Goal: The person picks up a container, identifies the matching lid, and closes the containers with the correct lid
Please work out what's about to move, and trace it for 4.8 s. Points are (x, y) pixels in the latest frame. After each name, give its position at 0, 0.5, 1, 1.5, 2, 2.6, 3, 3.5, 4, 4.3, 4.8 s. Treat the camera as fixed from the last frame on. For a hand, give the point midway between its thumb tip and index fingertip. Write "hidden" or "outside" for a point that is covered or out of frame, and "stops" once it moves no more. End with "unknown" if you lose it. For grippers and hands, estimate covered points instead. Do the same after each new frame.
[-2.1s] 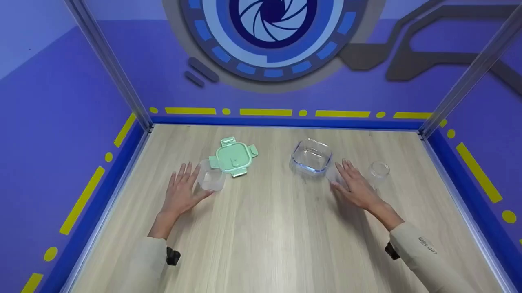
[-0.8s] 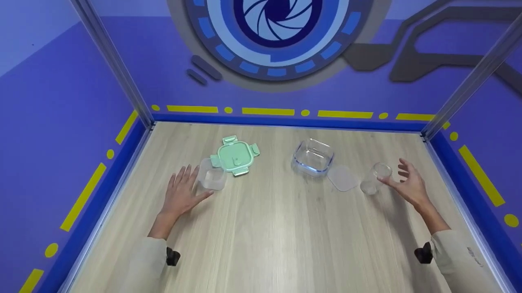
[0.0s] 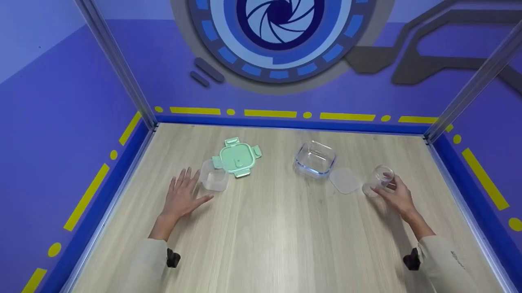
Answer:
clear cylindrical jar: (378, 181) (377, 183) (358, 185) (344, 187) (329, 190) (306, 195) (297, 196) stops
right hand: (381, 183) (381, 183) (363, 185) (348, 187) (332, 190) (308, 195) (301, 197) (296, 198) stops

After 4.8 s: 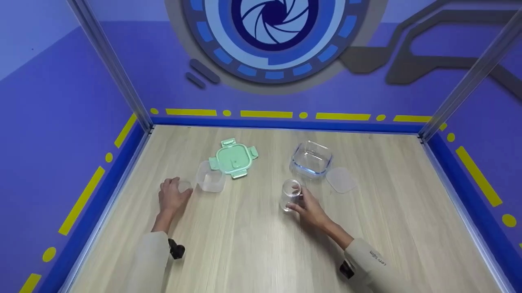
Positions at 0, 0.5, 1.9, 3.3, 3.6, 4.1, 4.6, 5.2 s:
small round translucent lid: (184, 186) (182, 175) (245, 170) (267, 182) (271, 182) (276, 177) (280, 179) (288, 179)
left hand: (188, 186) (188, 175) (251, 169) (277, 183) (280, 182) (281, 179) (285, 180) (291, 181)

